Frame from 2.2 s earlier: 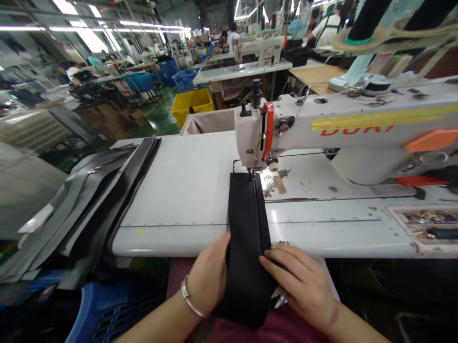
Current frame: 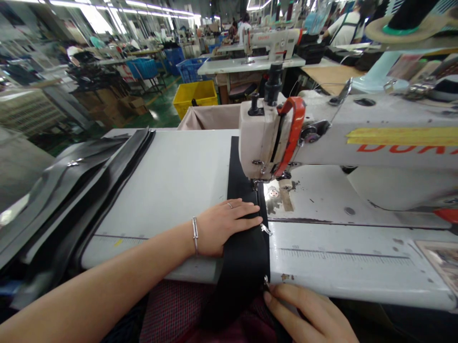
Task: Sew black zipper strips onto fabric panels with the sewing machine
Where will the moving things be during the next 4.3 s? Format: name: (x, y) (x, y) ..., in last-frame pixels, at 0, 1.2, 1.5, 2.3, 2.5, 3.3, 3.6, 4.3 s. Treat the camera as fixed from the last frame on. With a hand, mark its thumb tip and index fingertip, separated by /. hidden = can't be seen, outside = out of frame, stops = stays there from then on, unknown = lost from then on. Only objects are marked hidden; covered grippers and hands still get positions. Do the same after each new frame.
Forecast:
black fabric panel with zipper: (245, 238) (245, 246) (247, 244) (243, 242) (242, 244) (246, 234) (246, 200) (242, 186)
metal thread snips: hidden hidden hidden hidden (288, 309) (283, 308) (281, 304) (276, 255)
right hand: (287, 334)/(267, 300) (272, 250)/(267, 247) (272, 227)/(273, 225) (272, 199)/(272, 192) (287, 284)/(263, 255) (284, 283)/(263, 268) (277, 279)/(262, 266) (273, 242)/(259, 228)

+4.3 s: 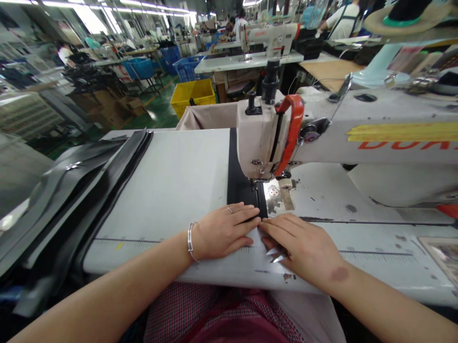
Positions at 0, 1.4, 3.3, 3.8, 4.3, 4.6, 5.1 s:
black fabric panel with zipper: (242, 186) (235, 170) stops
black fabric panel: hidden hidden hidden hidden (190, 256) (187, 251) (243, 254)
black zipper strip: hidden hidden outside (424, 311) (319, 286) (266, 273) (272, 271)
metal thread snips: (277, 254) (263, 208) hidden hidden hidden hidden (272, 217)
left hand: (253, 243)/(261, 223) (255, 206)/(259, 199) unknown
right hand: (274, 241)/(260, 228) (268, 203)/(259, 191) outside unknown

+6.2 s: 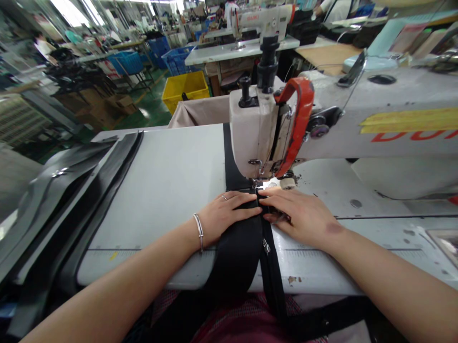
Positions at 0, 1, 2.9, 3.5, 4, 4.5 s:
black fabric panel: (238, 255) (235, 257) (237, 279) (247, 310) (243, 300) (248, 278)
black zipper strip: (271, 269) (265, 270) (271, 280) (275, 302) (276, 294) (274, 272)
metal thread snips: (276, 217) (272, 212) (273, 237) outside outside hidden
left hand: (243, 223)/(263, 211) (242, 213)/(262, 203) (217, 306)/(232, 294) unknown
right hand: (272, 215)/(261, 203) (269, 210)/(261, 197) (266, 242)/(261, 237) outside outside outside

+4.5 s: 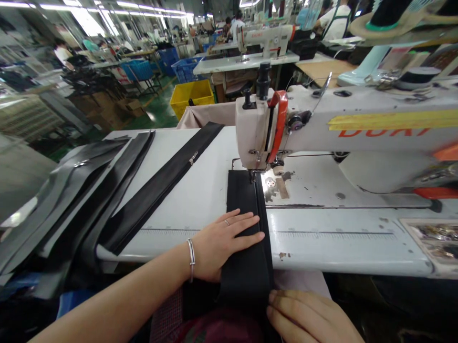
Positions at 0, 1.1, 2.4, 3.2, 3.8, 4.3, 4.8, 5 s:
black fabric panel: (245, 252) (243, 227) hidden hidden (241, 230) (242, 224) (243, 212) (241, 184)
black zipper strip: (267, 248) (265, 232) (265, 251) (267, 250) (264, 228) (263, 223) (263, 214) (261, 203)
metal thread snips: hidden hidden (277, 255) (278, 274) (279, 293) (279, 285) (277, 277) (276, 270)
left hand: (232, 274)/(263, 236) (236, 249)/(263, 218) unknown
right hand: (283, 332)/(267, 314) (288, 311)/(269, 283) (281, 249)/(269, 243) (263, 172)/(267, 169) (283, 271)/(261, 255) (280, 263)/(261, 253) (280, 256)/(262, 249) (273, 251)/(261, 244)

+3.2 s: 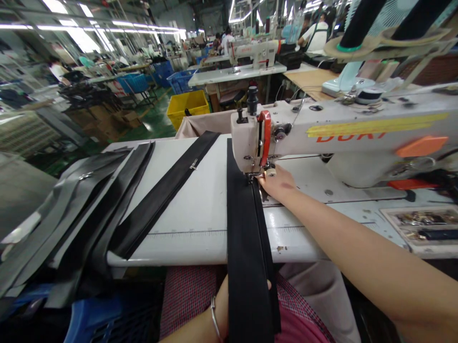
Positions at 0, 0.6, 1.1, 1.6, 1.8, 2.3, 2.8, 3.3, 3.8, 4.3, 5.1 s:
black fabric panel with zipper: (168, 191) (168, 191) (168, 191) (168, 191) (168, 191) (168, 191) (168, 191) (168, 191) (168, 191) (168, 191) (277, 212)
black fabric panel: hidden (242, 227) (242, 221) (243, 211) (240, 187) (236, 177) (233, 170) (231, 165) (235, 172) (232, 165) (232, 165)
black zipper strip: (267, 248) (263, 226) (262, 221) (261, 213) (259, 203) (256, 192) (254, 185) (250, 181) hidden hidden hidden
metal thread snips: (277, 266) (279, 282) (278, 274) (276, 267) (275, 262) (269, 235) (260, 209) (259, 197) (257, 196) (264, 204) hidden
right hand: (259, 175)/(262, 172) (281, 263)/(261, 250) (278, 254)/(261, 248) (278, 248)/(262, 244) (271, 246)/(260, 240) (274, 225)/(258, 219) (264, 203)/(256, 199) (262, 191)/(256, 186) (262, 192)/(257, 188) (267, 204)/(258, 199) (262, 231)/(264, 209)

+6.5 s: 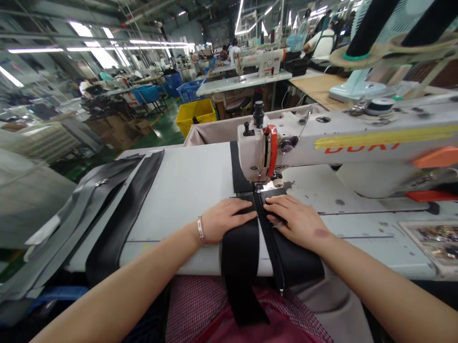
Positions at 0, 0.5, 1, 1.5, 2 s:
black fabric panel with zipper: (288, 250) (294, 256) stops
black fabric panel: (240, 250) (253, 246) (251, 242) stops
left hand: (237, 223)/(252, 211) (247, 230)/(265, 211) (250, 227)/(265, 208) (250, 226)/(264, 207) (250, 223)/(264, 204)

